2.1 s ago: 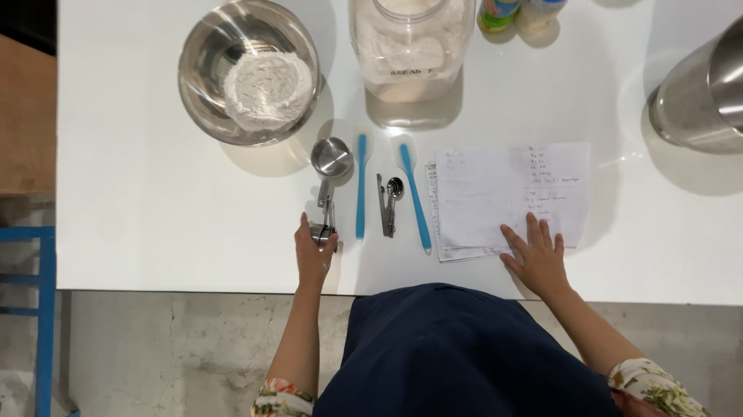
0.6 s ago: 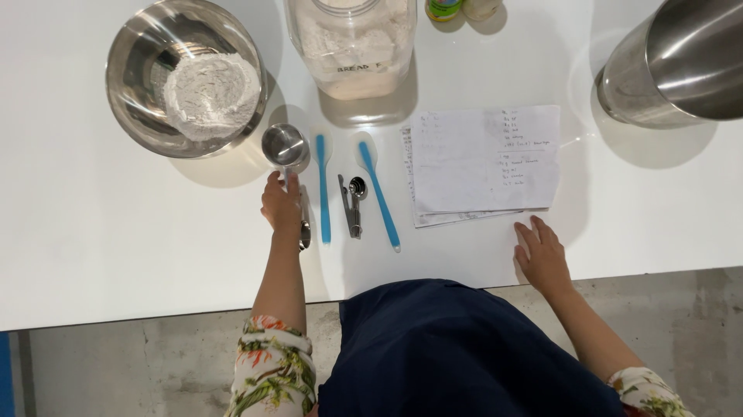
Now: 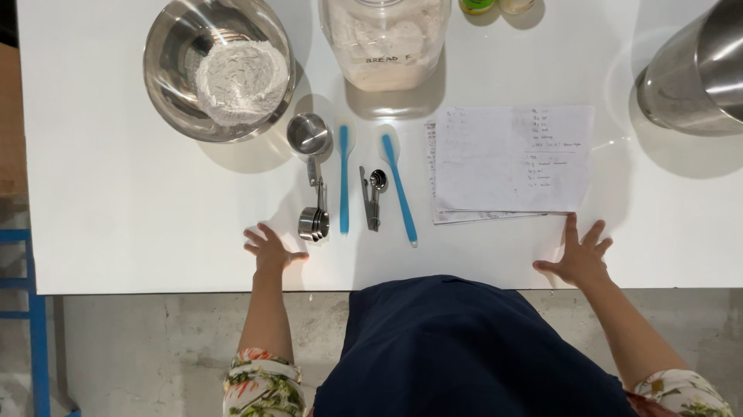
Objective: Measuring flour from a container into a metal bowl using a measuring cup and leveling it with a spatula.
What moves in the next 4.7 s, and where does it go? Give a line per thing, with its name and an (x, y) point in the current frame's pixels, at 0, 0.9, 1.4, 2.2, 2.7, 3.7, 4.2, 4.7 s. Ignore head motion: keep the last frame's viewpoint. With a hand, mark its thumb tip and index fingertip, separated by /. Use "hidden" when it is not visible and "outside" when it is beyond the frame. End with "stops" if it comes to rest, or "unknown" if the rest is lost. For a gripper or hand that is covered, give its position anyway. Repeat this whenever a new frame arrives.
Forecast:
small tin can with blue and green label: (478, 5) (478, 5) (478, 5) (478, 5) (478, 5) outside outside (500, 178)
left hand: (310, 255)/(258, 225) (310, 258)/(258, 226) (310, 258)/(258, 226) (313, 262)/(261, 230) (309, 263)/(260, 229) (286, 248)/(266, 232) (270, 218)/(253, 217) (288, 244)/(273, 229)
right hand: (533, 267)/(573, 214) (535, 268)/(575, 214) (534, 269)/(575, 215) (373, 218)/(375, 201) (314, 211)/(314, 197) (474, 1)/outside outside (543, 174)/(503, 159)

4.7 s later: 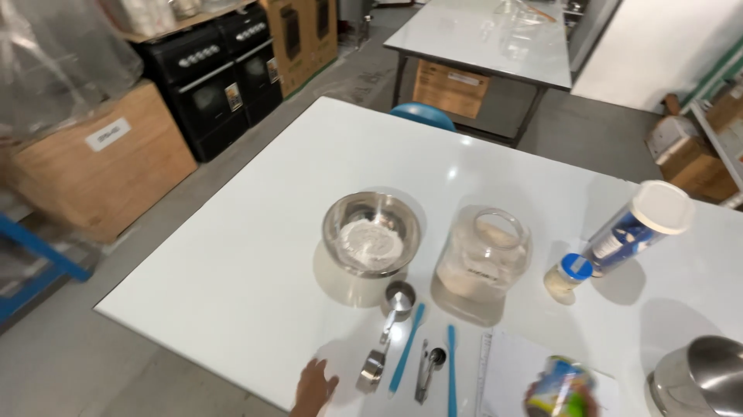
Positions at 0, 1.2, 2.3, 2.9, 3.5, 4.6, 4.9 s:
small tin can with blue and green label: (560, 389) outside (31, 313) (130, 293) (163, 294) (161, 287) (205, 289)
left hand: (332, 381)/(326, 360) outside (49, 300)/(83, 316) (117, 269)/(167, 279) (142, 272)/(184, 290) (154, 282)/(170, 299) (152, 270)/(170, 288)
right hand: (596, 399)/(560, 378) outside outside (119, 329)/(159, 276) (153, 321)/(193, 282) (151, 304)/(180, 278) (192, 309)/(210, 277)

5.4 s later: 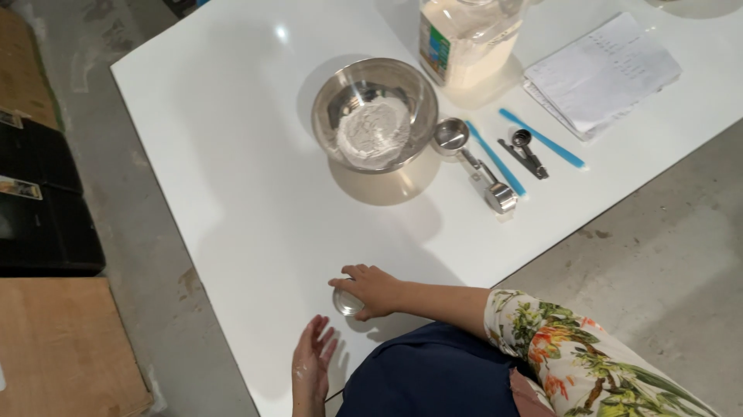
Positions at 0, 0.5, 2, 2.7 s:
small tin can with blue and green label: (349, 300) (357, 291) (363, 289) (359, 285)
left hand: (308, 325)/(322, 318) (367, 288)/(334, 264) (374, 298)/(353, 267) (365, 300)/(357, 261)
right hand: (365, 317)/(335, 281) (468, 221)/(466, 205) (473, 273)/(452, 240) (475, 269)/(451, 241)

